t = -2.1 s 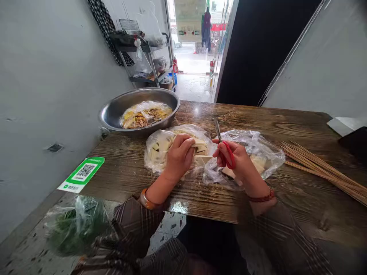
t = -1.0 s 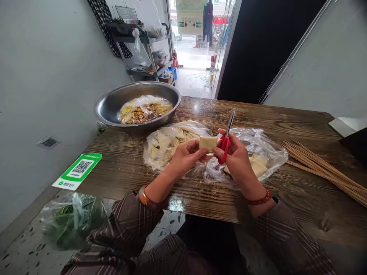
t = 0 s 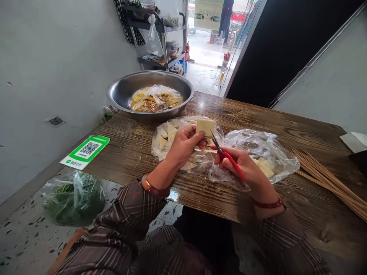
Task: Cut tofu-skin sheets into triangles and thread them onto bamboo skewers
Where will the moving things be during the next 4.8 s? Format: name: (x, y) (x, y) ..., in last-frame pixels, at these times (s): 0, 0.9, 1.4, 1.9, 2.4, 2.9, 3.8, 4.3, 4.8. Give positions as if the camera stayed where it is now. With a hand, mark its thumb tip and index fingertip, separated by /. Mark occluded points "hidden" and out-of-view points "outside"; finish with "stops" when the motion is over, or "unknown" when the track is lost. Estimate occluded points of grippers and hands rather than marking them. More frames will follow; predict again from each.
red-handled scissors: (224, 155) (224, 156) (225, 155) (223, 156) (223, 156) (224, 156) (265, 135) (270, 136) (278, 135)
small tofu-skin piece: (206, 128) (207, 130) (211, 135) (209, 137) (212, 141) (213, 144) (213, 134) hidden hidden
folded tofu-skin sheet: hidden hidden hidden hidden hidden hidden (249, 167) (252, 167) (237, 153)
left hand: (207, 132)/(205, 133) (208, 134)/(206, 136) (213, 139)/(211, 142) (209, 134)/(205, 139) (213, 138)/(208, 144) (214, 141)/(210, 147) (210, 137)/(213, 132) (241, 176)/(245, 171) unknown
right hand: (219, 160)/(209, 151) (218, 160)/(211, 153) (216, 161)/(210, 151) (215, 162)/(211, 153) (213, 162)/(221, 166) (214, 162)/(222, 166) (265, 129)/(250, 127) (274, 129)/(252, 128) (280, 130)/(261, 124)

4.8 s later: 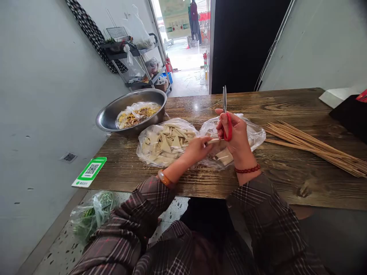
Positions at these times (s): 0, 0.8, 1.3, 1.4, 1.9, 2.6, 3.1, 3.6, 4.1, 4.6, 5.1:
red-handled scissors: (226, 117) (195, 146) (195, 144) (194, 146) (194, 145) (195, 145) (194, 146) (194, 142) (194, 141) (194, 145) (193, 147)
folded tofu-skin sheet: (203, 141) (164, 124) (171, 130) (171, 130) (171, 130) (172, 133) (170, 138) (166, 134) (170, 135) (162, 128) (168, 131)
right hand: (220, 113)/(214, 112) (189, 152)/(188, 148) (187, 150)/(188, 146) (187, 150)/(187, 146) (187, 149)/(186, 147) (186, 150)/(186, 146) (185, 152)/(187, 150) (185, 146)/(187, 143) (186, 145)/(188, 142) (186, 150)/(187, 144) (185, 153)/(185, 148)

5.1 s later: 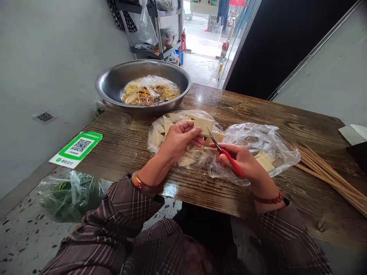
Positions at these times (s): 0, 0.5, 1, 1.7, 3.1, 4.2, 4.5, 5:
red-handled scissors: (222, 152) (221, 153) (222, 152) (221, 153) (219, 152) (218, 150) (225, 142) (239, 136)
folded tofu-skin sheet: (203, 126) (204, 127) (204, 127) (202, 126) (205, 131) (206, 139) (197, 134) hidden
left hand: (205, 129)/(202, 129) (205, 130)/(200, 131) (205, 130)/(201, 131) (203, 127)/(199, 131) (206, 128)/(200, 137) (210, 135)/(202, 142) (195, 125)/(195, 128) (211, 132)/(213, 127)
right hand: (215, 158)/(208, 149) (215, 158)/(207, 151) (215, 156)/(207, 151) (211, 159)/(207, 150) (211, 158)/(206, 150) (208, 156)/(213, 160) (220, 145)/(212, 143) (236, 134)/(224, 132)

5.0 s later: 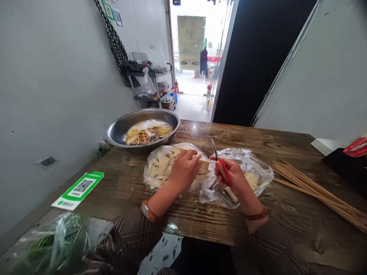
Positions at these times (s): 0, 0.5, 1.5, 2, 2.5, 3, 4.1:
red-handled scissors: (220, 161) (221, 160) (225, 157) (218, 160) (210, 172) stops
small tofu-skin piece: (204, 164) (206, 162) (212, 159) (207, 160) (188, 150) (194, 154) (197, 159)
left hand: (199, 160)/(200, 155) (206, 165)/(206, 164) (203, 163)/(203, 160) (206, 165)/(205, 163) (189, 153)/(187, 153) (193, 156)/(192, 158) (197, 161)/(196, 164)
right hand: (215, 161)/(209, 159) (218, 159)/(211, 157) (216, 160)/(217, 152) (207, 166)/(210, 153) (205, 177)/(200, 169) (204, 178)/(199, 173) (202, 178)/(199, 174)

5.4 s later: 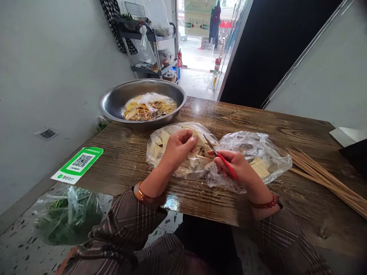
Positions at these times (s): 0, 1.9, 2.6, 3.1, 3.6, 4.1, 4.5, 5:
red-handled scissors: (218, 155) (257, 135) (240, 154) (233, 149) (236, 143) (239, 143) (240, 143) (243, 146)
folded tofu-skin sheet: hidden hidden (213, 135) (200, 134) (210, 146) (211, 142) (211, 144) (199, 140)
left hand: (200, 137)/(198, 142) (260, 170)/(253, 165) (215, 141)/(205, 131) (202, 135)/(196, 130) (205, 151)/(208, 140) (205, 155)/(209, 144) (206, 156)/(206, 154) (202, 139)/(195, 139)
right hand: (213, 159)/(209, 157) (256, 134)/(245, 125) (236, 163)/(221, 149) (227, 152)/(220, 146) (232, 145)/(225, 139) (234, 144)/(226, 139) (235, 144)/(227, 138) (240, 150)/(227, 139)

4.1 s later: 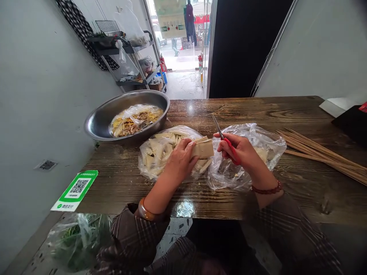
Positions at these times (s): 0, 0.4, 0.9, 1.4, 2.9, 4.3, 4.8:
red-handled scissors: (224, 139) (225, 139) (226, 142) (210, 161) (209, 158) (211, 154) (210, 159)
folded tofu-skin sheet: (200, 143) (200, 145) (185, 145) (176, 138) (189, 150) (182, 142) (182, 139)
left hand: (196, 157)/(198, 145) (197, 158)/(197, 155) (187, 143)/(182, 144) (177, 140)/(170, 138) (195, 150)/(193, 147) (181, 140)/(181, 139) (186, 144)/(182, 142)
right hand: (218, 142)/(212, 137) (219, 142)/(214, 136) (222, 147)/(211, 138) (204, 168)/(200, 160) (202, 165)/(200, 161) (205, 160)/(200, 154) (203, 166)/(199, 159)

